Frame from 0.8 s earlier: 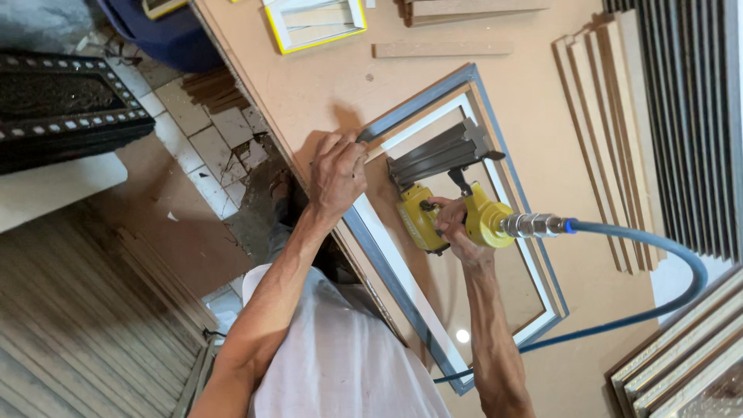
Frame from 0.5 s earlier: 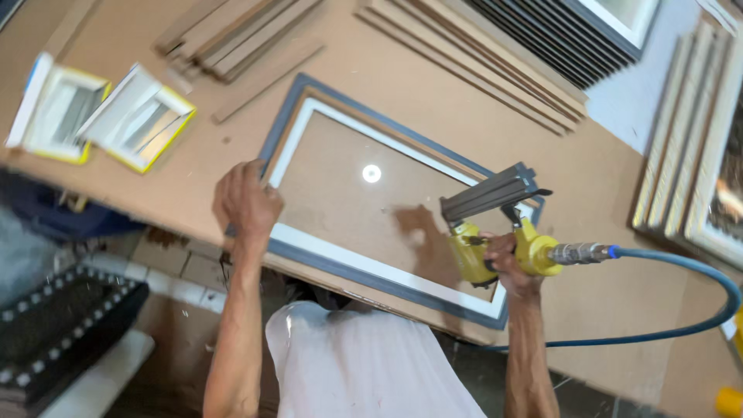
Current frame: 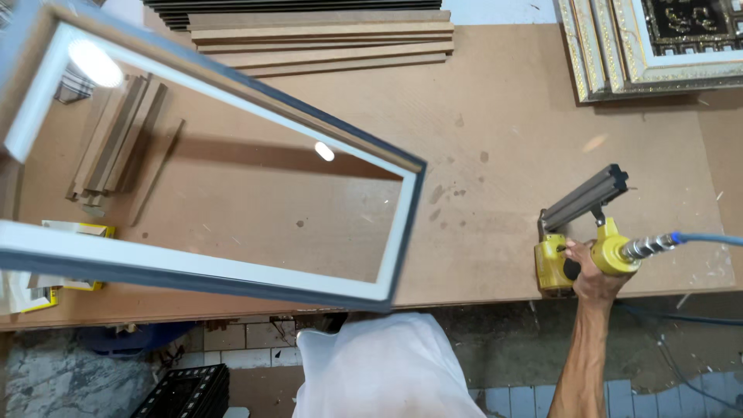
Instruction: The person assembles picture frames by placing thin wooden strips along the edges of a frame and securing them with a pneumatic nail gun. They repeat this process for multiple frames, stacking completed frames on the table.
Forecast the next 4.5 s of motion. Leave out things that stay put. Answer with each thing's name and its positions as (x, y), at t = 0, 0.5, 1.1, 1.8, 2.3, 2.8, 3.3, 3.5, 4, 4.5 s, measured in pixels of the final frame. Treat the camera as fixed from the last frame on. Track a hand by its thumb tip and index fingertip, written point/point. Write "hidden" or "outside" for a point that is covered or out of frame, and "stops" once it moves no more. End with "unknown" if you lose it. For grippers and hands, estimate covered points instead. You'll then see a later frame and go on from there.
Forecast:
yellow pneumatic nail gun: (583, 238) (578, 239) (595, 245) (600, 256) (590, 255) (607, 261) stops
gray and white picture frame: (209, 168) (259, 188) (332, 216) stops
long thin wooden strip: hidden hidden hidden (332, 118) (336, 172) (365, 170) (373, 170) (375, 172) (370, 172) (359, 174)
right hand: (574, 241)/(590, 243) (573, 244)/(582, 247) (591, 250)/(601, 253) (600, 253)/(606, 260) (582, 257)/(592, 265) (610, 257)/(623, 260) (608, 269)/(616, 268) (608, 275)/(622, 267) (607, 275)/(622, 270) (606, 276)/(621, 273)

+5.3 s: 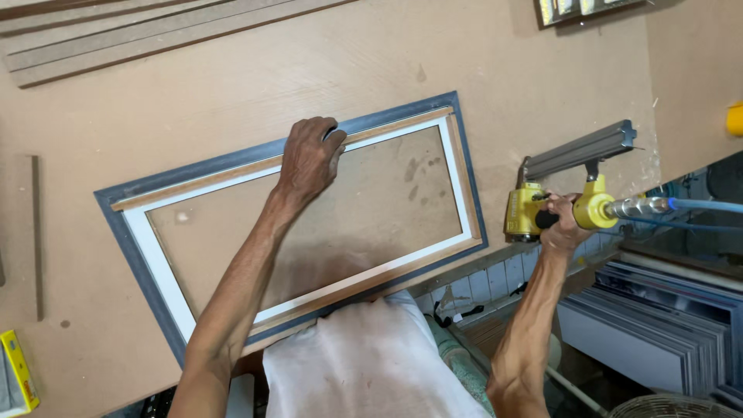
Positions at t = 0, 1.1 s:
yellow pneumatic nail gun: (565, 192) (468, 162)
left hand: (342, 147)/(341, 135) (362, 138)/(365, 134)
right hand: (560, 197)/(575, 194) (471, 183)/(478, 178)

